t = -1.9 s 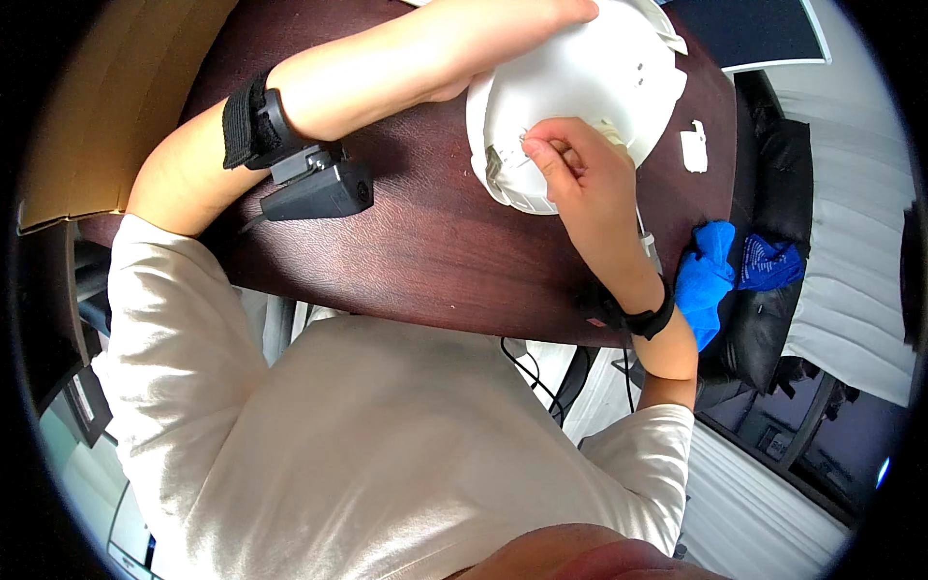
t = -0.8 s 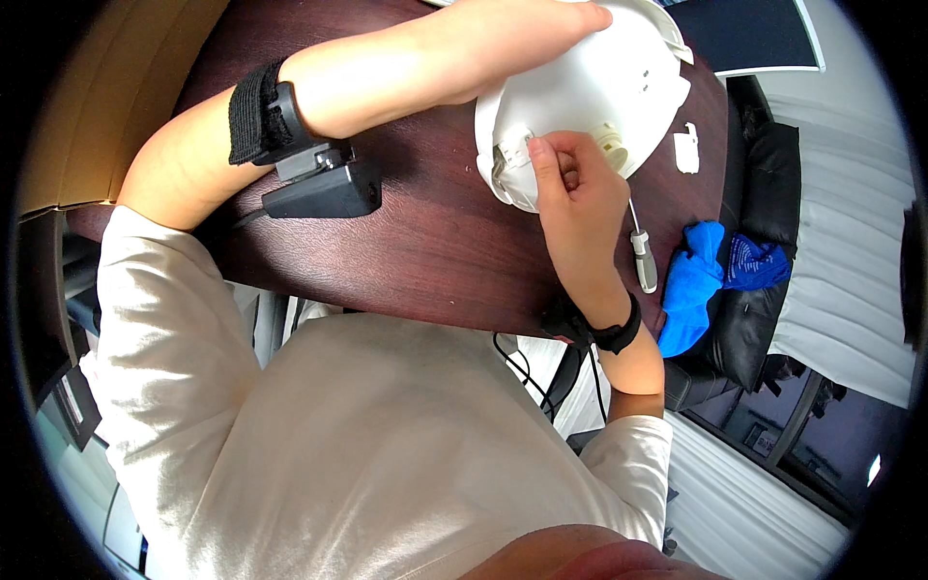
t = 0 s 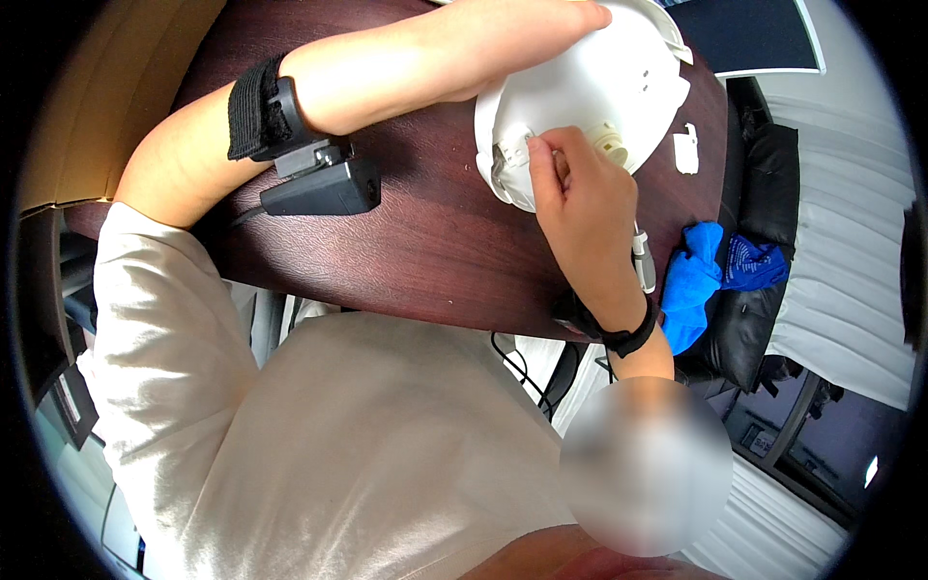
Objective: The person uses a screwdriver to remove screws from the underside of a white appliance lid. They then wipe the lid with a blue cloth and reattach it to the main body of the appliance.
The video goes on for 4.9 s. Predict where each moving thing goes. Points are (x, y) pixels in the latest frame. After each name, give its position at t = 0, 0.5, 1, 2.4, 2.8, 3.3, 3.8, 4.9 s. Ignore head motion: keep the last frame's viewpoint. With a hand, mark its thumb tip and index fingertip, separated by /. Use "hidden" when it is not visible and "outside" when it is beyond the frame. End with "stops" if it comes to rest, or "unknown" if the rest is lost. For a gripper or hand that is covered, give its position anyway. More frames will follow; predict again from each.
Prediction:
round white appliance lid: (583, 96) (581, 96) (581, 96) (582, 98) (582, 99) (582, 94) (593, 65) (602, 67)
grey-handled screwdriver: (639, 238) (639, 238) hidden hidden hidden hidden (640, 233) (557, 211)
small metal screw: (529, 138) (532, 142) (530, 142) hidden (529, 141) (529, 141) (529, 141) (520, 91)
left hand: (611, 12)/(618, 41) (612, 14)/(619, 43) (611, 15)/(620, 43) (615, 18)/(624, 44) (618, 20)/(624, 49) (623, 12)/(622, 40) outside/(622, 2) outside/(630, 9)
right hand: (530, 147)/(547, 153) (544, 146)/(555, 160) (528, 159)/(546, 148) (528, 152)/(549, 165) (541, 155)/(559, 175) (579, 173)/(595, 192) (626, 243)/(646, 233) (553, 225)/(541, 227)

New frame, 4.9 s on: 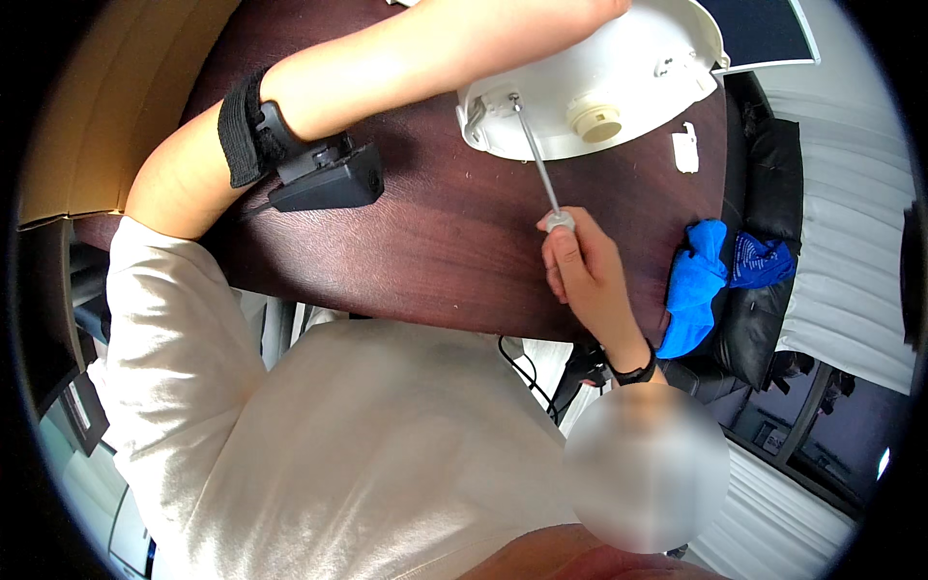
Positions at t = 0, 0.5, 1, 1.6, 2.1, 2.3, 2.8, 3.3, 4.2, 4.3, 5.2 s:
grey-handled screwdriver: (557, 215) (578, 221) (604, 208) (546, 228) (576, 216) (579, 212) (551, 218) (577, 217) (607, 200) (608, 196) (565, 218)
right hand: (553, 228)/(542, 231) (569, 234)/(575, 228) (587, 220)/(609, 212) (550, 232)/(519, 254) (565, 229)/(573, 223) (563, 226)/(578, 221) (554, 223)/(527, 247) (565, 229)/(572, 232) (588, 213)/(616, 209) (589, 209)/(615, 206) (554, 230)/(553, 217)

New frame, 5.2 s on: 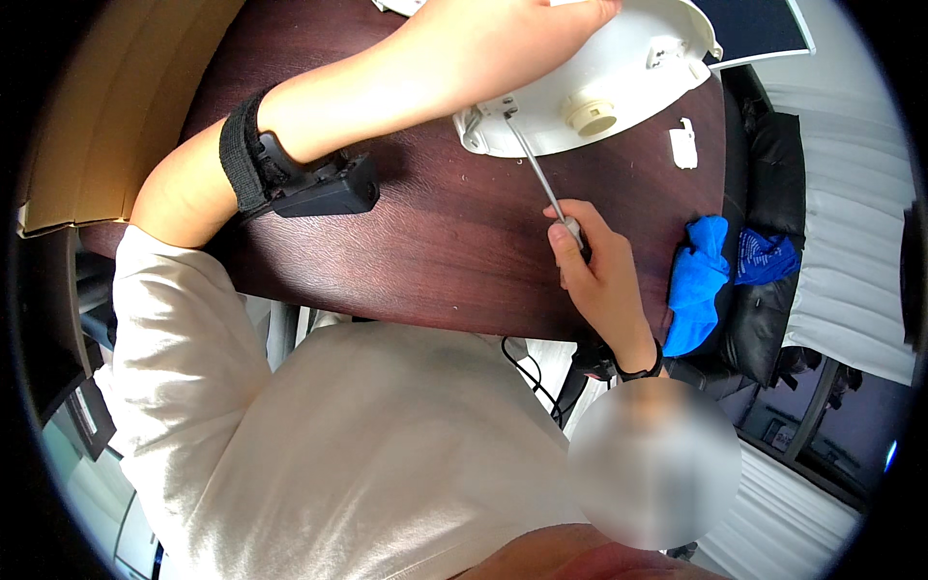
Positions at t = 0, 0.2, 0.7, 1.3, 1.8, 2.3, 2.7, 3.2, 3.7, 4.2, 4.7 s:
grey-handled screwdriver: (563, 219) (570, 216) (582, 213) (583, 215) (612, 197) (562, 211) (586, 208) (597, 183) (596, 183) (585, 186) (579, 180)
left hand: (607, 5)/(601, 13) (612, 5)/(600, 12) (610, 5)/(606, 10) (611, 7)/(607, 11) (618, 9)/(612, 28) (611, 6)/(607, 13) (609, 14)/(601, 23) (597, 14)/(609, 9) (590, 8)/(598, 6) (583, 10)/(589, 3) (580, 8)/(589, 1)
right hand: (552, 231)/(551, 219) (557, 227)/(562, 208) (570, 225)/(576, 202) (573, 223)/(575, 204) (599, 207)/(617, 187) (558, 219)/(542, 215) (570, 218)/(585, 211) (579, 187)/(610, 200) (573, 179)/(616, 219) (564, 182)/(601, 227) (561, 181)/(591, 219)

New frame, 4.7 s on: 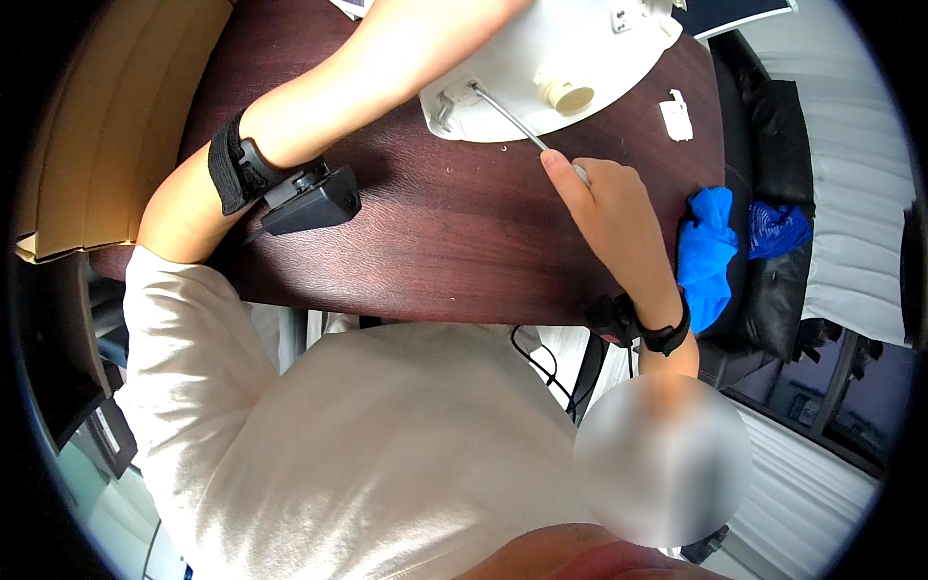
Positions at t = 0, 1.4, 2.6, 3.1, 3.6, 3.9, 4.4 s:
round white appliance lid: (551, 38) (542, 31) (534, 43) stops
grey-handled screwdriver: (564, 159) (539, 161) (562, 147) (555, 146) (545, 151) (541, 154) (533, 160)
right hand: (544, 162)/(582, 198) (537, 163)/(559, 214) (540, 157)/(567, 168) (545, 159)/(540, 148) (532, 138)/(566, 210) (528, 138)/(566, 208) (524, 143)/(555, 211)

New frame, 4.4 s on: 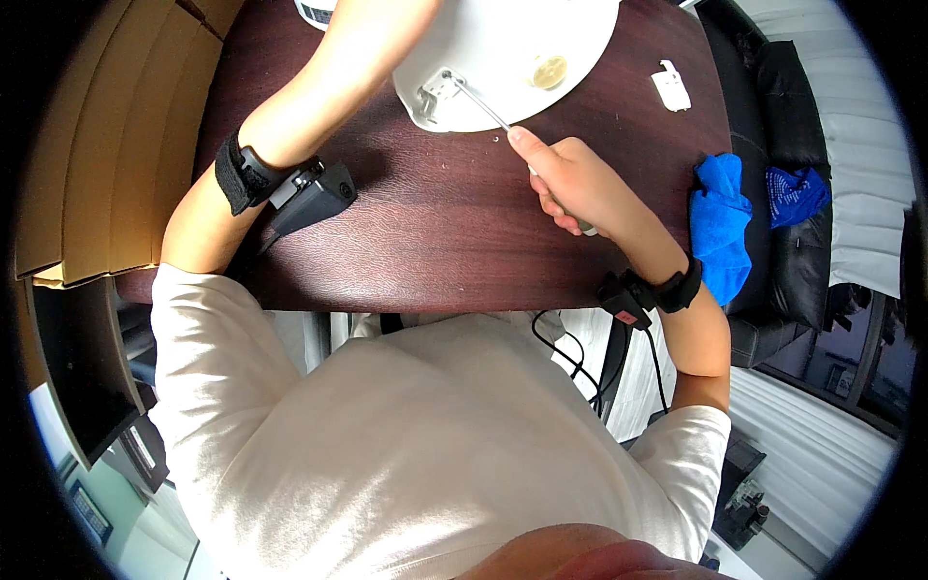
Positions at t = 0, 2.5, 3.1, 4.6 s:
round white appliance lid: (505, 32) hidden (527, 63) (511, 75)
grey-handled screwdriver: (525, 145) (660, 228) (651, 231) (605, 155)
right hand: (513, 131)/(554, 193) (651, 224)/(656, 258) (635, 231)/(650, 258) (577, 155)/(641, 170)

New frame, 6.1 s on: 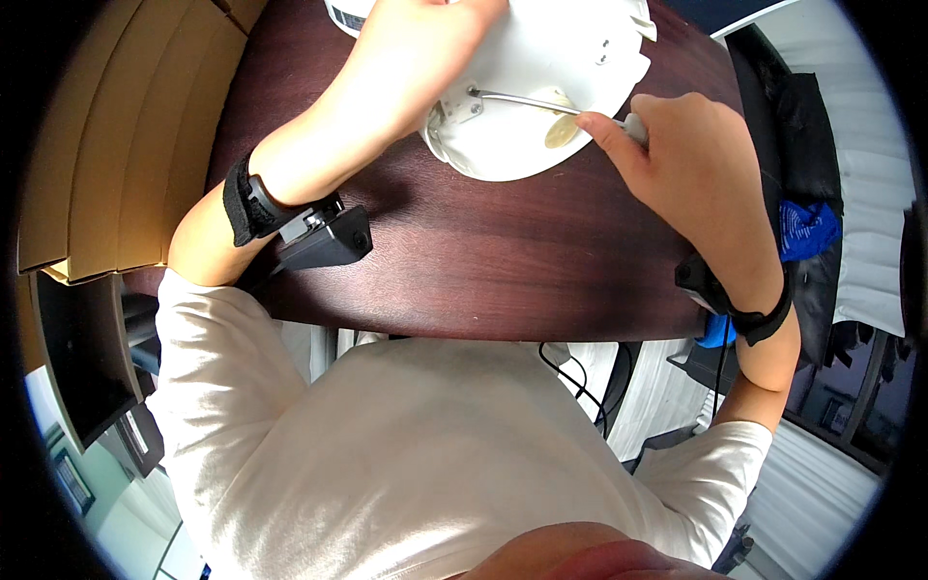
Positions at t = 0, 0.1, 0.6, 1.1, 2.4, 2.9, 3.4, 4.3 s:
round white appliance lid: (531, 65) (529, 64) (527, 64) (528, 64) (549, 102) (549, 107) (548, 115) (552, 118)
grey-handled screwdriver: (615, 123) (613, 122) (607, 123) (603, 121) (666, 207) (633, 185) stops
small metal screw: (473, 91) (472, 91) (471, 91) (471, 88) (510, 124) stops
left hand: outside (502, 2)/outside (495, 4)/outside (496, 3)/outside (511, 58)/(517, 35) (513, 80)/(494, 41) (502, 81)/(496, 47) (510, 89)/(493, 43)
right hand: (581, 124)/(647, 152) (578, 125)/(645, 153) (571, 124)/(642, 156) (569, 123)/(641, 160) (660, 213)/(659, 223) (621, 186)/(644, 153) (586, 183)/(604, 148) (614, 163)/(614, 164)

